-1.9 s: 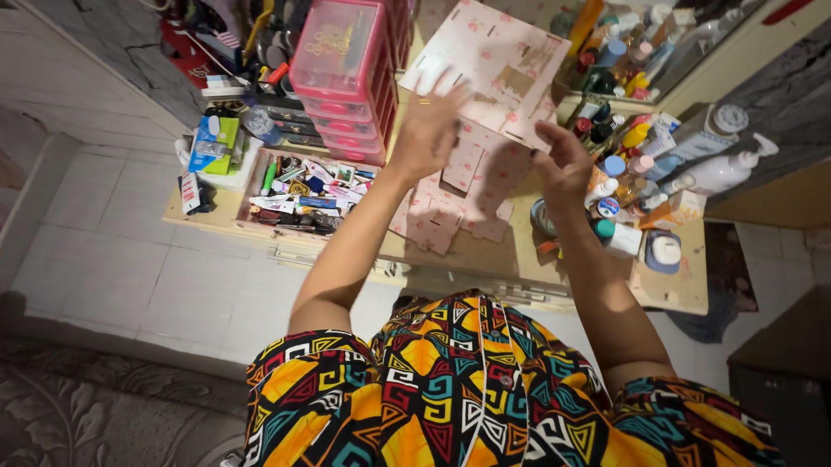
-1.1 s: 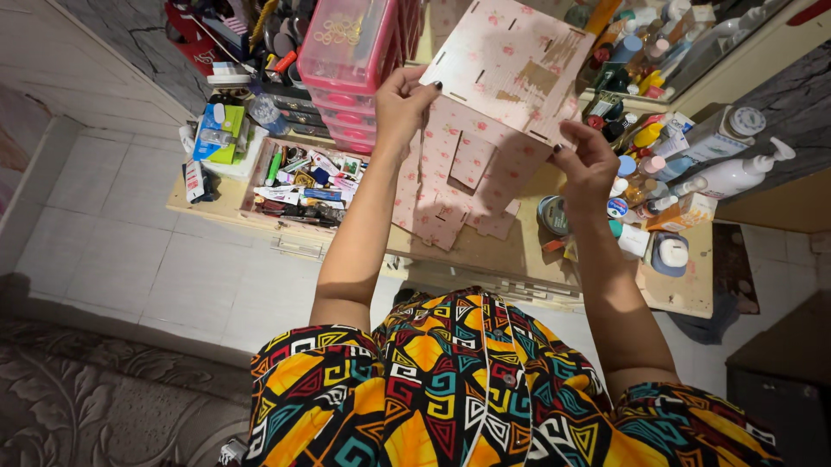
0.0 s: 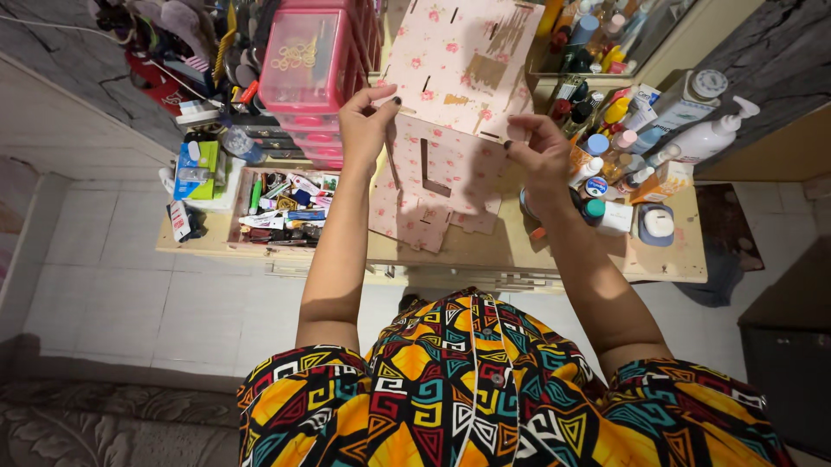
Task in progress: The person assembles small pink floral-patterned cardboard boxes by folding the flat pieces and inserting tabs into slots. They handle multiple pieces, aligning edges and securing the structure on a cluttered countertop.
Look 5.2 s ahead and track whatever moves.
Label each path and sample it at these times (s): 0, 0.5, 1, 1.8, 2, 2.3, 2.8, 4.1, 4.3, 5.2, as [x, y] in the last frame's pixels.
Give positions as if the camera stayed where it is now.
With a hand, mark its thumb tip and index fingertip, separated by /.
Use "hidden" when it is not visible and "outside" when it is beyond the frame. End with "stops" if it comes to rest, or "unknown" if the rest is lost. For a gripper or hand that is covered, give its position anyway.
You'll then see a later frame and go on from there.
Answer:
pink floral slotted panel: [461, 62] [451, 68] [445, 65] [467, 34] [474, 15] outside [464, 28] [470, 60] [464, 57] [459, 68]
left hand: [397, 103]/[396, 90] [384, 112]/[382, 100] [378, 113]/[360, 79] [391, 89]/[374, 52] [390, 63]/[367, 24] [393, 41]/[384, 11] [404, 95]/[410, 89] [392, 96]/[390, 93] [391, 96]/[389, 96] [384, 97]/[384, 95]
right hand: [511, 145]/[513, 121] [477, 156]/[494, 133] [490, 147]/[492, 119] [536, 115]/[557, 56] [559, 81]/[571, 18] [561, 38]/outside outside [539, 46]/[534, 21] [535, 49]/[532, 27] [508, 143]/[524, 125]

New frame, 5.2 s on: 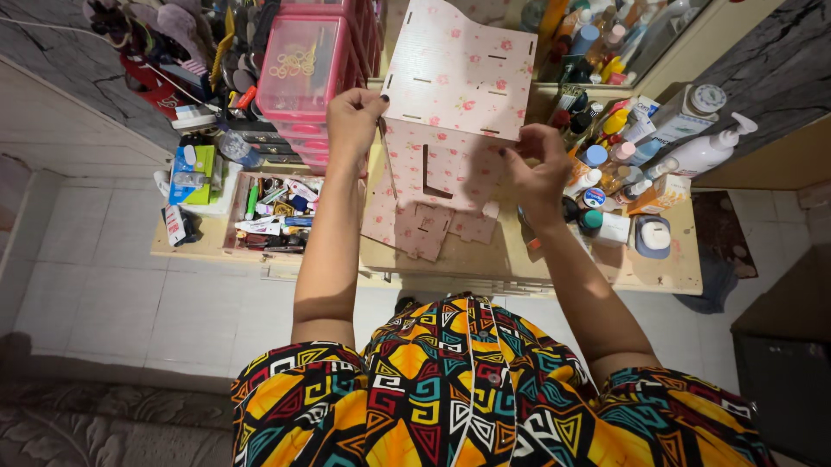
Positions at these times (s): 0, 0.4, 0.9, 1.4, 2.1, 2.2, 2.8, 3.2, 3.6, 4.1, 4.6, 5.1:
pink floral slotted panel: [460, 73] [460, 78] [463, 84] [465, 85] [467, 85] [466, 86] [465, 86] [468, 87] [469, 91] [456, 89] [456, 89] [458, 82]
partly assembled pink floral box: [447, 166] [447, 166] [447, 173] [450, 176] [449, 176] [448, 176] [439, 178] [441, 178] [441, 179] [429, 179] [428, 181] [434, 178]
left hand: [384, 100]/[385, 98] [386, 100]/[384, 101] [386, 102]/[385, 103] [388, 109]/[385, 109] [389, 107]/[384, 88] [400, 113]/[397, 91] [401, 124]/[409, 112] [397, 125]/[409, 111] [393, 122]/[404, 114] [379, 130]/[390, 116] [389, 128]/[386, 121] [396, 123]/[406, 100]
right hand: [506, 147]/[523, 130] [506, 155]/[518, 136] [503, 160]/[515, 143] [513, 166]/[507, 146] [509, 159]/[509, 145] [508, 159]/[508, 144] [500, 159]/[504, 143] [504, 161]/[504, 145] [502, 164]/[500, 151] [483, 167]/[487, 151] [478, 167]/[482, 156] [500, 145]/[490, 127]

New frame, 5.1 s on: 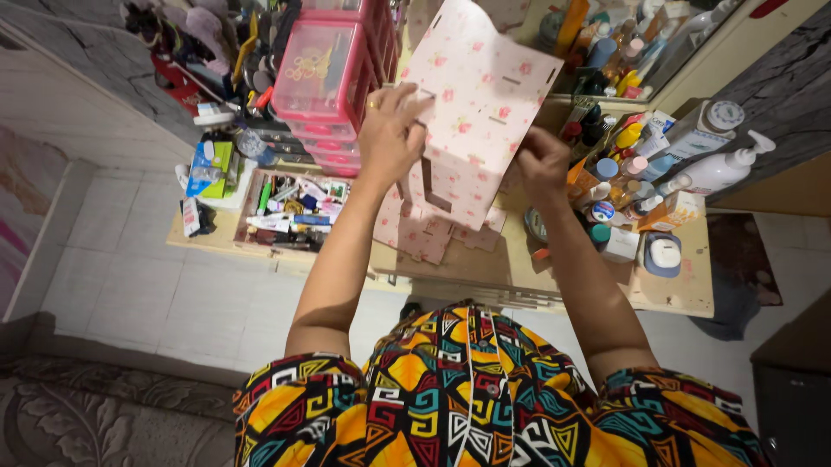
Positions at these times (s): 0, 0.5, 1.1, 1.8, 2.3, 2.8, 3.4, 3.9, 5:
pink floral slotted panel: [479, 91] [486, 97] [488, 97] [495, 98] [501, 75] [512, 62] [477, 93] [466, 129] [482, 128]
partly assembled pink floral box: [451, 185] [455, 190] [454, 194] [462, 194] [461, 184] [461, 182] [454, 188] [467, 199] [479, 206]
left hand: [415, 128]/[427, 106] [416, 133]/[434, 107] [418, 133]/[433, 114] [436, 107]/[445, 86] [436, 100]/[451, 74] [435, 99]/[450, 76] [413, 117]/[431, 81] [324, 79]/[327, 71] [347, 52]/[350, 52]
right hand: [518, 155]/[508, 136] [510, 146]/[508, 138] [530, 157]/[539, 135] [560, 122]/[561, 94] [541, 110]/[539, 104] [538, 112]/[552, 92] [497, 117]/[501, 109] [479, 113]/[477, 108] [356, 49]/[351, 38]

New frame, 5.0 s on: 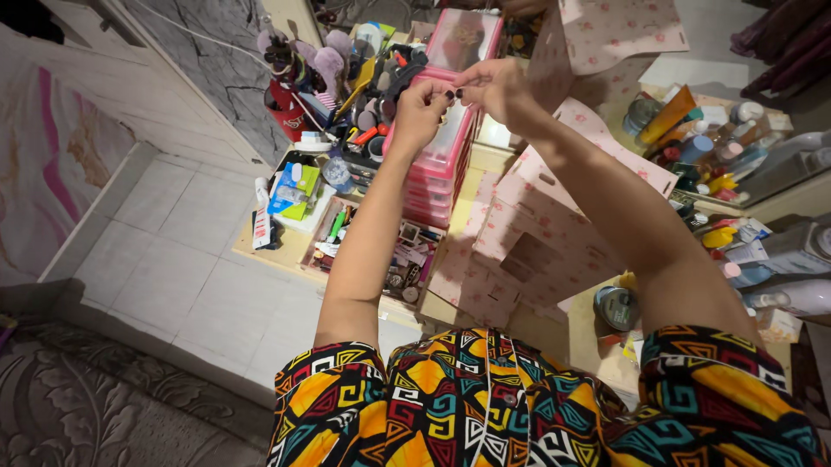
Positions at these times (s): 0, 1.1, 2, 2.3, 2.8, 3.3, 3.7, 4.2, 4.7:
pink floral slotted panel: [595, 158] [595, 158] [612, 179] [610, 181] [603, 181] [605, 166] [605, 166] [605, 166] [606, 158]
left hand: [448, 95]/[452, 95] [518, 111]/[521, 100] [560, 123]/[567, 106] [559, 127]/[565, 111] [548, 125]/[553, 114] [430, 120]/[432, 116] [425, 125]/[430, 119] [479, 122]/[480, 117] [512, 160]/[518, 145]
right hand: [461, 93]/[458, 84] [559, 101]/[560, 97] [579, 103]/[581, 98] [580, 100]/[579, 96] [574, 100]/[570, 96] [480, 107]/[466, 109] [465, 116]/[456, 118] [496, 113]/[493, 112] [523, 150]/[522, 144]

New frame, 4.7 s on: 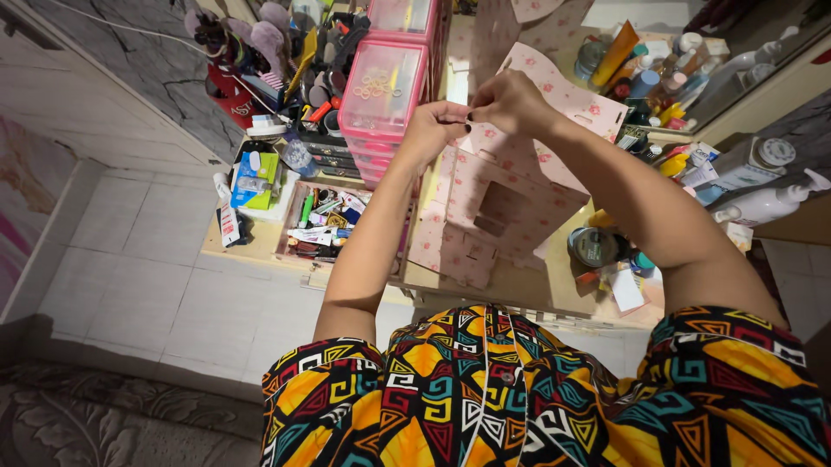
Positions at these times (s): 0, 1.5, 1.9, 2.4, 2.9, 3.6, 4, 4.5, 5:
pink floral slotted panel: [551, 117] [548, 126] [548, 126] [548, 126] [589, 135] [626, 140] [616, 140] [602, 125] [602, 125]
partly assembled pink floral box: [509, 208] [508, 214] [508, 214] [508, 214] [538, 221] [579, 223] [575, 224] [555, 206] [555, 206]
left hand: [466, 130]/[470, 113] [410, 116]/[408, 109] [381, 118]/[380, 107] [428, 104]/[430, 96] [529, 123]/[530, 113] [560, 130]/[562, 115] [550, 127]/[552, 112] [433, 91]/[432, 83] [418, 100]/[418, 87]
right hand: [475, 117]/[474, 112] [452, 79]/[446, 81] [411, 92]/[406, 94] [454, 81]/[456, 80] [539, 122]/[549, 122] [593, 136]/[593, 140] [580, 136]/[582, 132] [496, 78]/[489, 73] [447, 99]/[448, 92]

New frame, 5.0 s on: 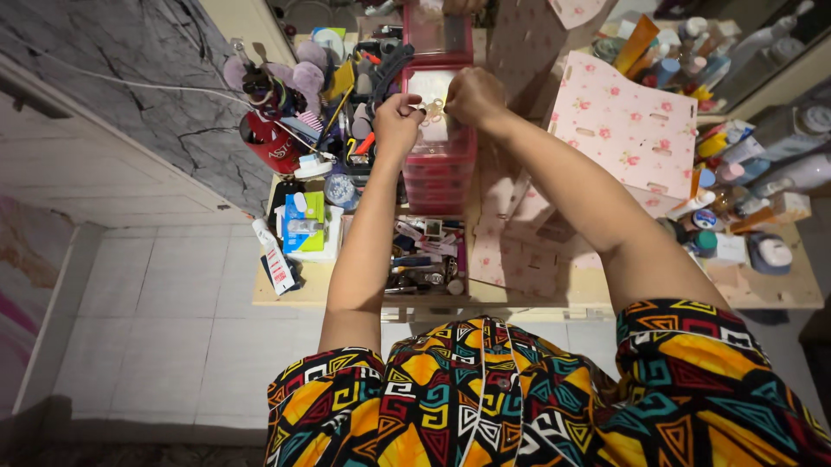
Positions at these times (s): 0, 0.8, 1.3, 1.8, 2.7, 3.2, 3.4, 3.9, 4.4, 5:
pink floral slotted panel: [621, 127] [666, 118] [682, 119] [674, 121] [663, 127] stops
partly assembled pink floral box: [591, 214] [622, 209] [633, 210] [624, 212] [644, 206] [644, 206] [644, 206] [623, 215] stops
left hand: [420, 113]/[418, 100] [583, 139]/[585, 129] [609, 159]/[612, 138] [603, 163]/[605, 138] [445, 113]/[444, 107] [446, 111]/[447, 101] [487, 95]/[489, 85] [673, 141]/[696, 127] [683, 156]/[705, 144] [682, 160]/[706, 146]
right hand: [449, 108]/[449, 101] [611, 141]/[616, 134] [626, 156]/[634, 150] [636, 164]/[642, 160] [474, 95]/[465, 89] [469, 95]/[465, 94] [515, 75]/[515, 74] [713, 134]/[718, 130] [708, 140]/[718, 138] [720, 152]/[730, 150]

